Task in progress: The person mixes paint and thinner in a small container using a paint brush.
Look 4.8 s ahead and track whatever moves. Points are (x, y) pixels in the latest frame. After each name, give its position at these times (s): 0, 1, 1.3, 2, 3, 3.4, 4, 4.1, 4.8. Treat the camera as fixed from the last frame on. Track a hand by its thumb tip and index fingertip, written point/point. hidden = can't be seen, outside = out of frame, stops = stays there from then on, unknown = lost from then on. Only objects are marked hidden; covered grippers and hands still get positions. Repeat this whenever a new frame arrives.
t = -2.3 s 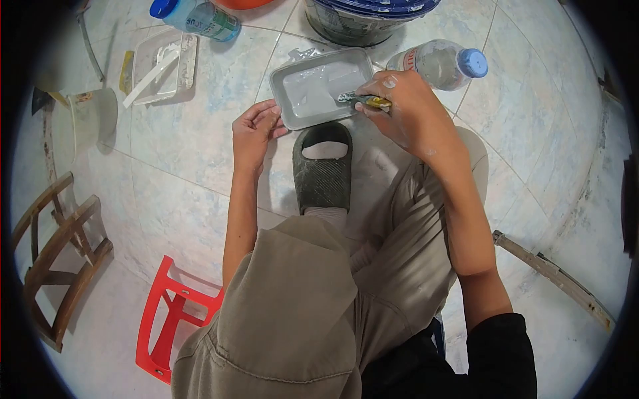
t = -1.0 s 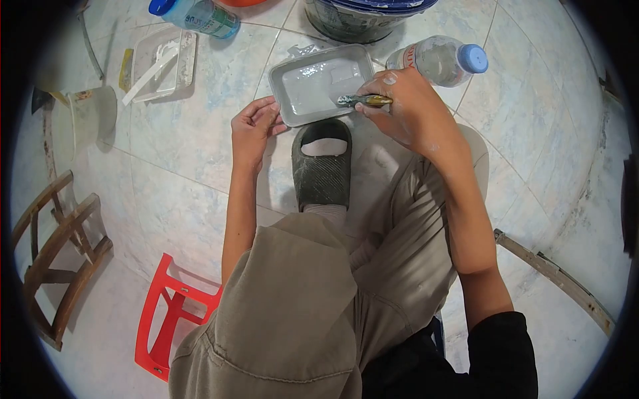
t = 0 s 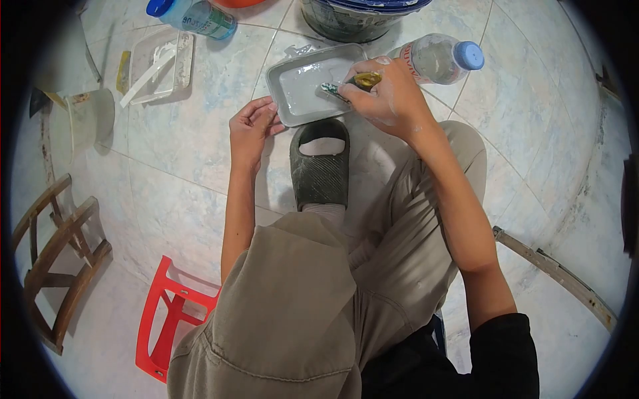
paint brush with green and yellow handle: (345, 88) (325, 89) (322, 91) (319, 92) (307, 101) (317, 91) (357, 68) (352, 71) (336, 81)
left hand: (275, 105)/(274, 99) (274, 105)/(273, 99) (274, 106)/(274, 100) (274, 105)/(274, 99) (274, 106)/(274, 101) (273, 106)/(274, 101) (274, 106)/(274, 100) (274, 106)/(274, 100) (290, 91)/(291, 70)
right hand: (346, 89)/(357, 87) (324, 101)/(329, 99) (320, 96)/(329, 91) (317, 102)/(322, 97) (309, 108)/(314, 94) (313, 99)/(323, 88) (352, 61)/(365, 65) (348, 62)/(359, 70) (332, 81)/(342, 75)

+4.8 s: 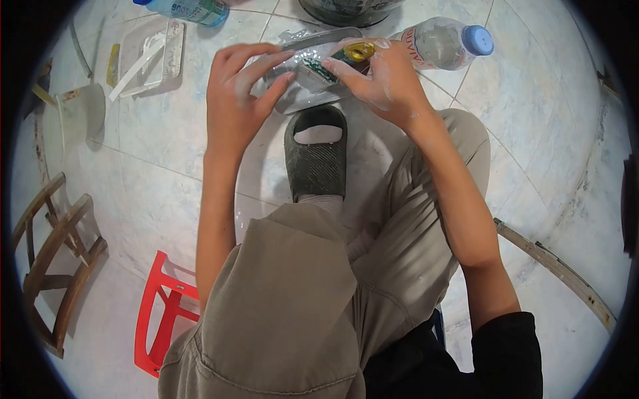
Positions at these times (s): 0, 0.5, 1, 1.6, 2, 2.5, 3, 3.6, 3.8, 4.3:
paint brush with green and yellow handle: (333, 65) (327, 71) (326, 69) (323, 67) (321, 68) (320, 66) (318, 60) (314, 55) (312, 51) (308, 52)
left hand: (284, 75)/(285, 53) (295, 80)/(302, 63) (297, 79)/(309, 63) (300, 79)/(313, 63) (306, 81)/(313, 66) (310, 77)/(306, 60) (313, 72)/(304, 57) (311, 68)/(302, 53) (307, 68)/(299, 52) (305, 67)/(297, 51)
right hand: (329, 64)/(339, 58) (326, 76)/(333, 66) (326, 76)/(333, 65) (326, 73)/(340, 69) (324, 76)/(342, 71) (326, 77)/(335, 60) (333, 87)/(329, 61) (331, 78)/(325, 62) (328, 79)/(323, 61) (326, 80)/(322, 63)

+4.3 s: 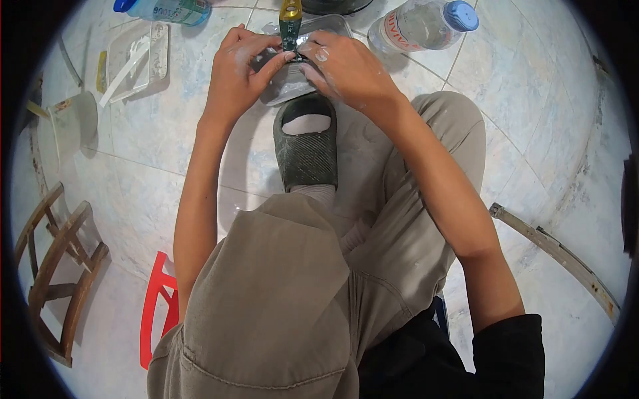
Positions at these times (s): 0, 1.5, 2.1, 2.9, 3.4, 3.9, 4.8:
paint brush with green and yellow handle: (290, 42) (287, 56) (296, 46) (334, 27) (325, 40) (322, 42) (307, 59)
left hand: (288, 57)/(278, 42) (288, 67)/(282, 48) (270, 109)/(218, 59) (287, 106)/(246, 40) (288, 106)/(242, 44) (286, 104)/(238, 45) (286, 104)/(237, 46)
right hand: (310, 69)/(305, 52) (295, 73)/(282, 39) (310, 56)/(302, 36) (334, 38)/(346, 24) (328, 41)/(346, 41) (323, 41)/(343, 44) (313, 64)/(323, 52)

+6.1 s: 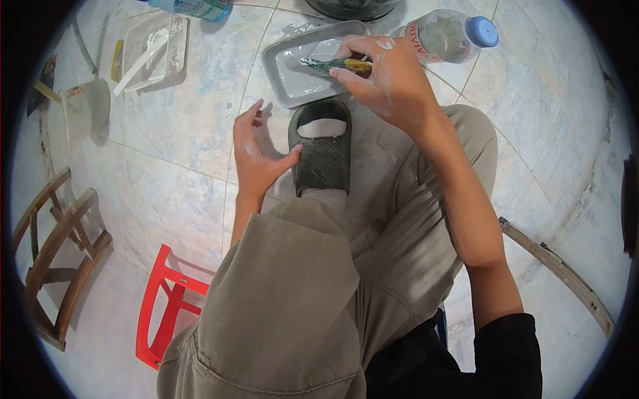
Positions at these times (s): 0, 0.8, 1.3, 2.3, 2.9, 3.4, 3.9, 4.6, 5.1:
paint brush with green and yellow handle: (330, 66) (337, 71) (333, 83) (337, 66) (321, 71) (334, 74) (354, 70) (326, 69) (316, 69)
left hand: (299, 146)/(261, 103) (295, 119)/(254, 62) (302, 110)/(254, 47) (304, 108)/(266, 36) stops
right hand: (337, 72)/(348, 58) (346, 84)/(343, 67) (355, 96)/(342, 79) (364, 80)/(354, 64) (344, 83)/(338, 75) (363, 80)/(353, 70) (376, 79)/(372, 68) (351, 84)/(349, 80) (342, 86)/(336, 77)

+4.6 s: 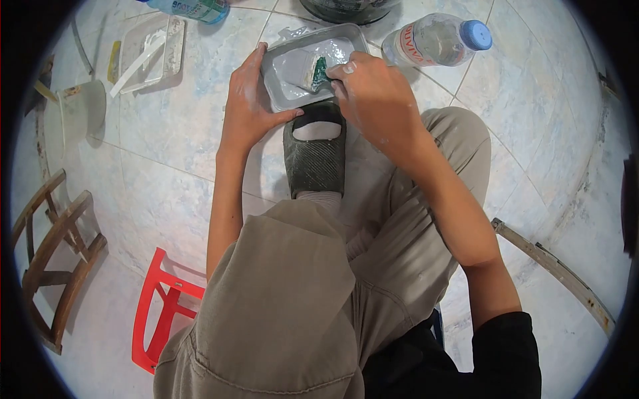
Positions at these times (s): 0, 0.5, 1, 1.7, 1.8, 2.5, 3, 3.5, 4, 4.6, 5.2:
paint brush with green and yellow handle: (321, 72) (311, 72) (344, 72) (353, 69) (349, 70) (342, 73) (336, 79) (328, 78) (326, 77) stops
right hand: (345, 87)/(344, 83) (337, 89)/(331, 80) (372, 89)/(366, 78) (376, 76)/(371, 76) (371, 76)/(366, 78) (363, 85)/(354, 76) (356, 93)/(346, 74) (343, 92)/(339, 73) (342, 89)/(337, 71) (343, 90)/(336, 70) (339, 84)/(339, 72)

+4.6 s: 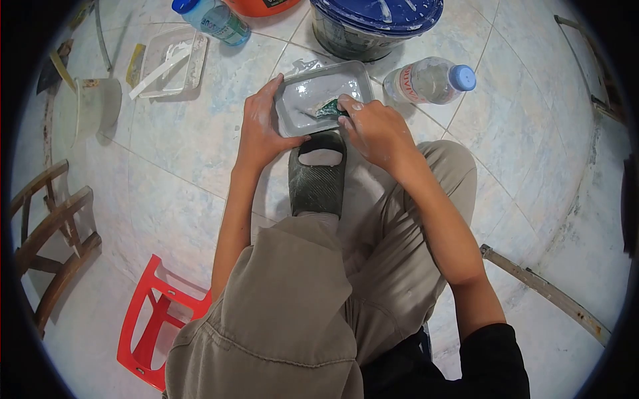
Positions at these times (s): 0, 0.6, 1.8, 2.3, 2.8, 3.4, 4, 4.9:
paint brush with green and yellow handle: (332, 109) (333, 107) (341, 98) (348, 101) (350, 104) (367, 91) (360, 97) (337, 105)
right hand: (348, 122)/(343, 103) (345, 117)/(345, 106) (357, 105)/(359, 101) (361, 107)/(367, 107) (366, 111)/(373, 116) (384, 107)/(389, 102) (374, 109)/(375, 101) (356, 123)/(350, 110)

